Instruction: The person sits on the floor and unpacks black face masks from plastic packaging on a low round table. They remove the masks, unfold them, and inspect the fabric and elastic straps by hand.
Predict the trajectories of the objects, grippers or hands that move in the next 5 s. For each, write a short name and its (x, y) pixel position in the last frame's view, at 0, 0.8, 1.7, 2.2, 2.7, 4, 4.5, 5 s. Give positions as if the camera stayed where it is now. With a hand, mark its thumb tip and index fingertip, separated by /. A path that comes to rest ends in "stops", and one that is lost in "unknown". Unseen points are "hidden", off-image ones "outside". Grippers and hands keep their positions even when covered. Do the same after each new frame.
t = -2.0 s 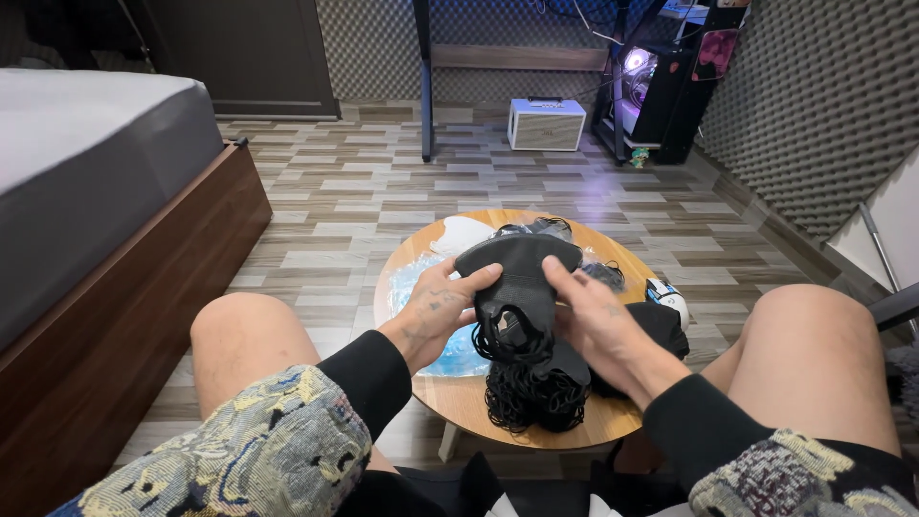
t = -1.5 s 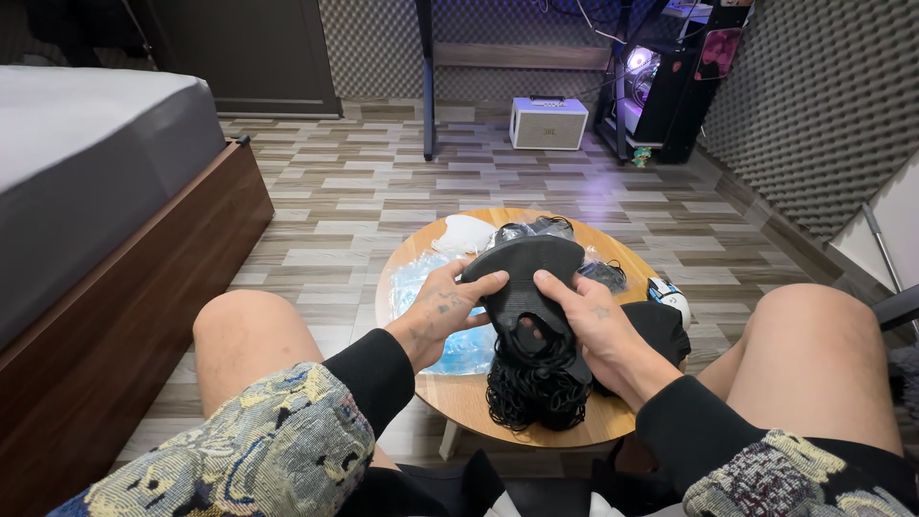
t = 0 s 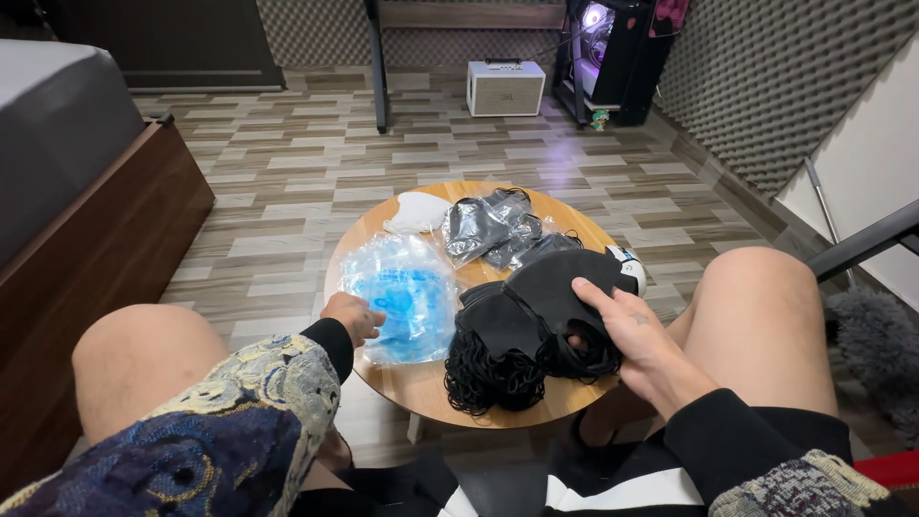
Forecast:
stack of black face masks: (566, 299) (535, 290) (484, 313) (496, 288) (519, 257) (469, 312) (482, 277) (477, 281)
clear plastic bag: (402, 299) (407, 236) (409, 246) (411, 251) (436, 287) (440, 294) (479, 264) (487, 280)
left hand: (380, 316)/(367, 307) (389, 227)/(380, 213) (398, 238)/(410, 245) (408, 250)/(402, 254) (437, 286)/(429, 275) (457, 259)/(411, 171) (443, 261)/(437, 256) (465, 273)/(455, 275)
right hand: (570, 280)/(568, 293) (546, 269)/(539, 284) (489, 297)/(490, 302) (499, 277)/(502, 281) (521, 241)/(525, 246) (489, 302)/(482, 301) (511, 267)/(516, 266) (497, 275)/(494, 274)

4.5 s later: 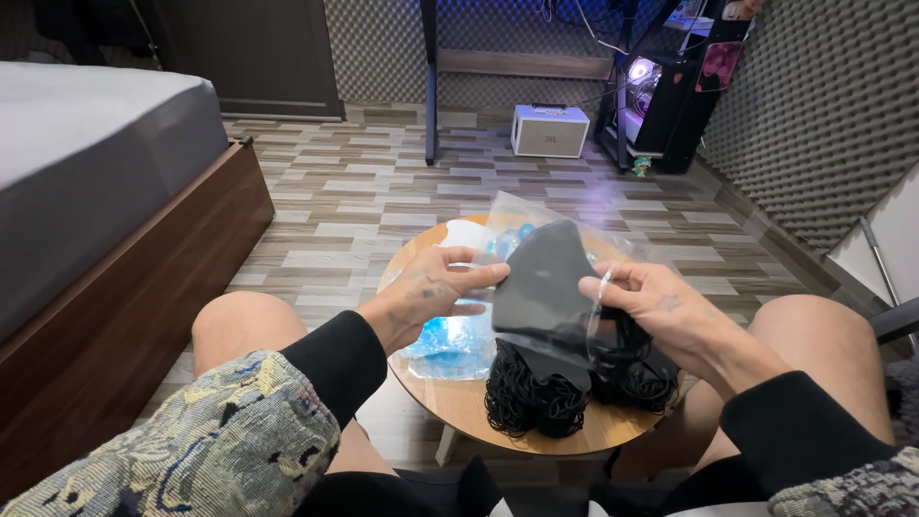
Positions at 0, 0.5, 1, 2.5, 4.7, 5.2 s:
stack of black face masks: (546, 290) (541, 293) (527, 274) (552, 263) hidden hidden
clear plastic bag: (543, 279) (550, 293) (538, 275) (555, 252) hidden hidden
left hand: (516, 271)/(505, 269) (537, 282)/(522, 286) (519, 268)/(505, 272) (543, 259)/(518, 250) (440, 383)/(426, 357) (438, 385)/(424, 361)
right hand: (573, 283)/(575, 285) (559, 290)/(554, 291) (591, 285)/(570, 302) (575, 289)/(564, 293) unknown

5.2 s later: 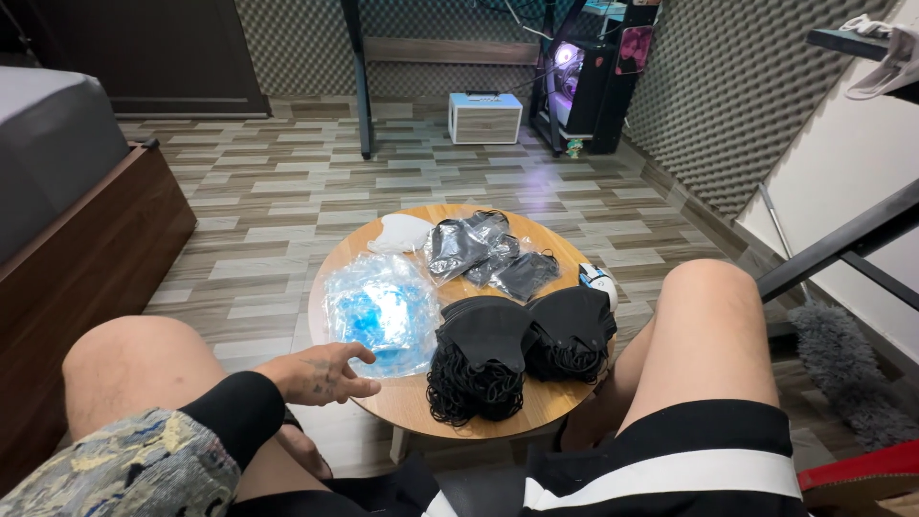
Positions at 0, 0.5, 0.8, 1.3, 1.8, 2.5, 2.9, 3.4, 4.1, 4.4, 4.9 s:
black face mask: (482, 333) (482, 333) (482, 333) (482, 333) (484, 330) (482, 301) (445, 276) (421, 289) (408, 294) stops
left hand: (384, 385)/(371, 363) (390, 378)/(382, 359) (389, 365)/(386, 349) (392, 355)/(398, 342) (390, 354)/(395, 340) (403, 303)/(404, 295) (422, 274)/(415, 270) (417, 270)/(425, 282) (399, 269)/(409, 290) stops

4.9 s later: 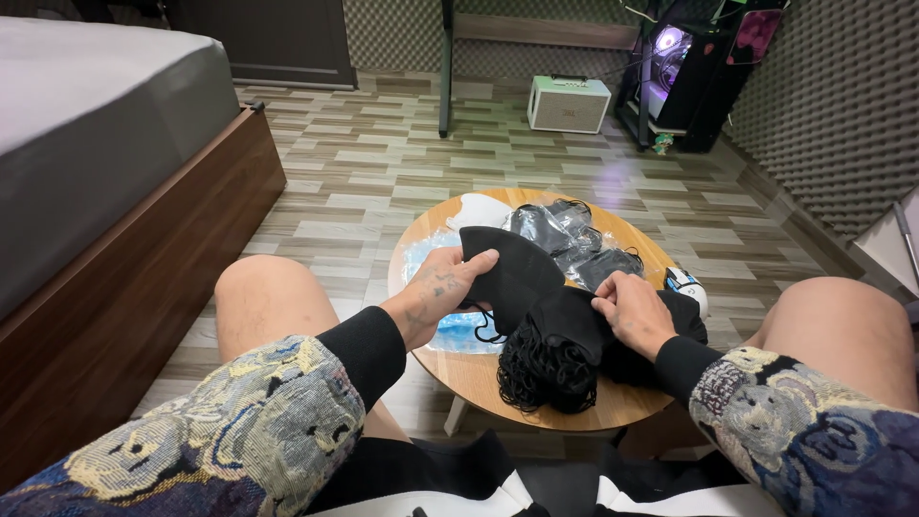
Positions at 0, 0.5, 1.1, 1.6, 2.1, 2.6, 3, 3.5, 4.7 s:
black face mask: (511, 273) (511, 277) (475, 265) (511, 257) (539, 264) (542, 276) (533, 276) (519, 271) (496, 265)
black face mask: (572, 319) (584, 294) (613, 242) (546, 246) (554, 255) (555, 270) (540, 273) (521, 267) (507, 259)
black face mask: hidden hidden (569, 318) (569, 318) (569, 318) (569, 318) (569, 318) (569, 318) (595, 306)
left hand: (503, 250)/(506, 272) (503, 255)/(507, 276) (462, 255)/(467, 263) (494, 210)/(526, 248) (518, 217)/(527, 231) (503, 206)/(512, 217) (523, 249)/(529, 275) (500, 250)/(512, 274) (480, 243)/(488, 262)
right hand: (596, 305)/(601, 300) (598, 282)/(600, 276) (641, 226)/(642, 215) (563, 238)/(569, 228) (575, 234)/(563, 241) (569, 255)/(559, 272) (576, 247)/(563, 271) (563, 325)/(582, 290) (601, 268)/(596, 276)

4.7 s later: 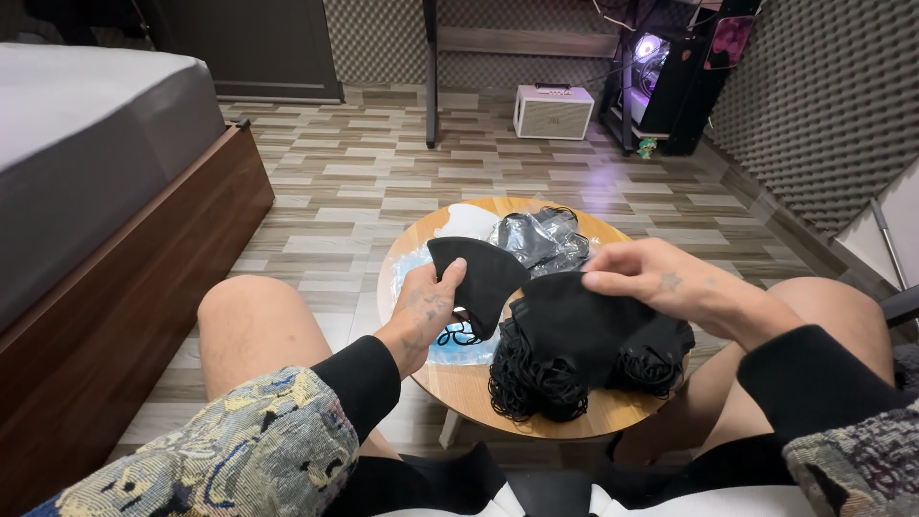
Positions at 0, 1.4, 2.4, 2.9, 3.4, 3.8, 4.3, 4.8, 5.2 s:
black face mask: (480, 279) (521, 288) (518, 280) (494, 266) (495, 264) (493, 267) (474, 259) (468, 259) (452, 242)
black face mask: (577, 316) (527, 288) (520, 280) (493, 266) (494, 264) (493, 267) (473, 259) (467, 259) hidden
black face mask: hidden hidden hidden (547, 327) (547, 327) (563, 314) (581, 281) (582, 263) (526, 274)
left hand: (462, 257)/(472, 276) (487, 225)/(496, 227) (508, 264)/(514, 291) (475, 256)/(487, 280) (473, 258)/(484, 279) (472, 260)/(483, 281) (456, 245)/(469, 266) (454, 243)/(466, 264) (464, 240)/(474, 262)
right hand: (582, 278)/(579, 286) (533, 256)/(523, 267) (563, 234)/(544, 251) (554, 332)/(565, 307) (570, 321)/(581, 301) (584, 293)/(585, 286) (609, 256)/(603, 247) (612, 235)/(606, 227) (550, 235)/(546, 222)

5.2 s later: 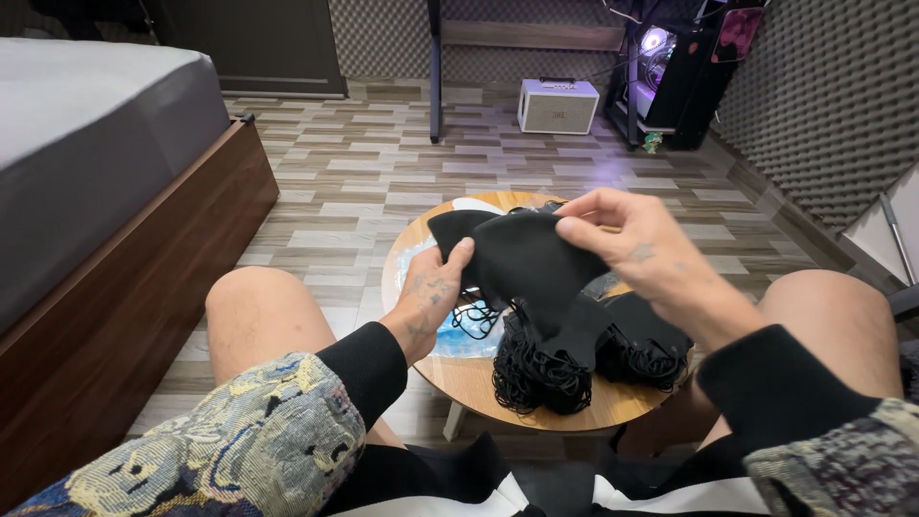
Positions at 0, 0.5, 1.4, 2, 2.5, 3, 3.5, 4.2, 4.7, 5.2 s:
black face mask: (459, 236) (452, 240) (524, 280) (526, 278) (524, 279) (513, 275) (502, 280) (501, 280) (484, 267) (488, 261)
black face mask: (534, 267) (513, 264) (530, 280) (529, 278) (527, 279) (513, 275) (502, 280) (501, 280) (484, 267) hidden
black face mask: (563, 330) (563, 330) (563, 330) (563, 330) (563, 330) (563, 330) (563, 330) (575, 305) (593, 320) (536, 286)
left hand: (472, 234)/(481, 255) (479, 238)/(489, 267) (502, 227)/(507, 240) (478, 208)/(497, 218) (496, 218)/(510, 229) (500, 250)/(506, 271) (485, 254)/(492, 272) (485, 258)/(493, 277) (466, 243)/(473, 259) (511, 245)/(520, 267)
right hand: (559, 228)/(554, 215) (540, 232)/(542, 223) (544, 244)/(537, 241) (538, 241)/(522, 239) (541, 243)/(527, 241) (572, 245)/(554, 260) (562, 329)/(578, 296) (593, 281)/(588, 276) (589, 280)/(579, 284) (544, 260)/(553, 256)

